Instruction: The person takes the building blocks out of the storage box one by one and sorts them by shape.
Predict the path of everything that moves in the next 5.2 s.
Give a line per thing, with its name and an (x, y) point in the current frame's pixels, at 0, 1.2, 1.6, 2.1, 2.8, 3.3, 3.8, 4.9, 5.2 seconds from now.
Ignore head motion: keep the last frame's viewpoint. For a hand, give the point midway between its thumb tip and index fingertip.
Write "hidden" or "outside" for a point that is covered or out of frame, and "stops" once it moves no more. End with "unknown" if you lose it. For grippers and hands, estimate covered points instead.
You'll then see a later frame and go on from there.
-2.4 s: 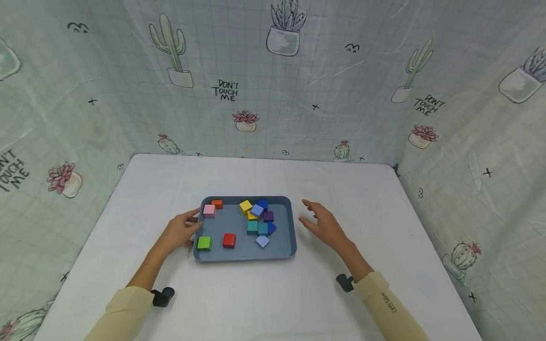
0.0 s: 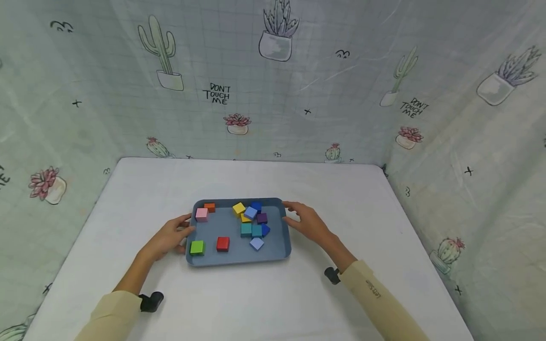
right hand: (282, 212) (270, 213) (266, 213) (263, 212) (254, 220) (248, 228) (245, 230) stops

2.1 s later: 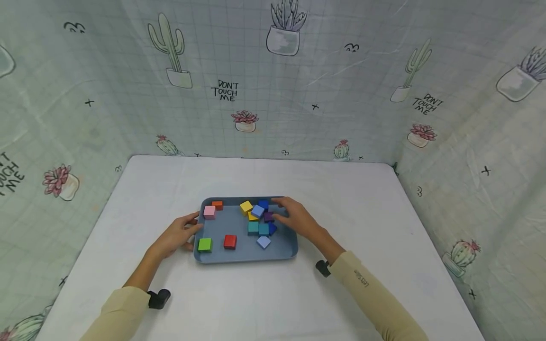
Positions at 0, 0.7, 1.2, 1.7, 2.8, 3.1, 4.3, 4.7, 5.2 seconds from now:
right hand: (270, 209) (262, 217) (256, 225) (252, 227) (252, 229) (252, 229) (253, 228) (254, 227) (255, 224)

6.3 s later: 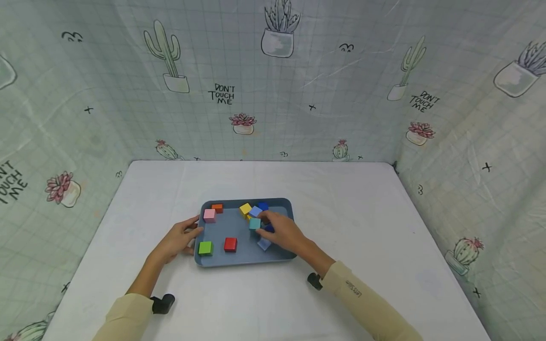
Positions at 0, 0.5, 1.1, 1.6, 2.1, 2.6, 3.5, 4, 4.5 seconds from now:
teal cube block: (255, 224) (258, 221) (267, 218) (272, 216) (278, 215) (284, 215) (290, 212) (296, 208) (300, 208)
right hand: (255, 225) (259, 222) (267, 217) (273, 217) (279, 216) (284, 214) (291, 210) (297, 207) (301, 207)

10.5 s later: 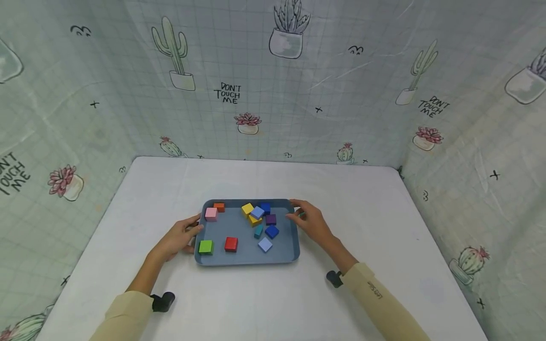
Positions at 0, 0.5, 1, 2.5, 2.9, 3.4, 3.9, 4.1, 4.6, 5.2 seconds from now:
right hand: (287, 210) (277, 212) (266, 218) (251, 226) (244, 232) (241, 235) (234, 239) (234, 242) (234, 246) (232, 248)

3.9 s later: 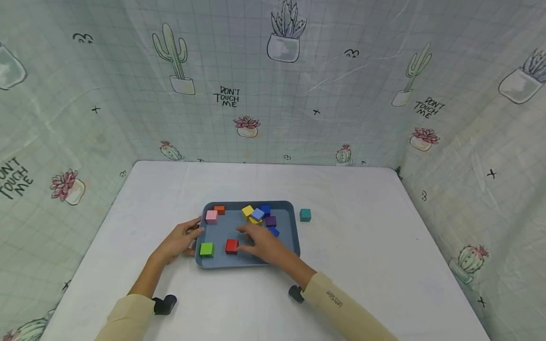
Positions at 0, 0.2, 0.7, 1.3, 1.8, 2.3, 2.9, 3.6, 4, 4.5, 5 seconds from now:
red cube block: (232, 246) (232, 246) (232, 246) (232, 246) (232, 247) (232, 244) (235, 243) (240, 242) (242, 242) (244, 241) (248, 241)
right hand: (234, 241) (234, 243) (235, 247) (232, 249) (232, 248) (233, 246) (236, 244) (241, 243) (243, 243) (245, 242) (249, 241)

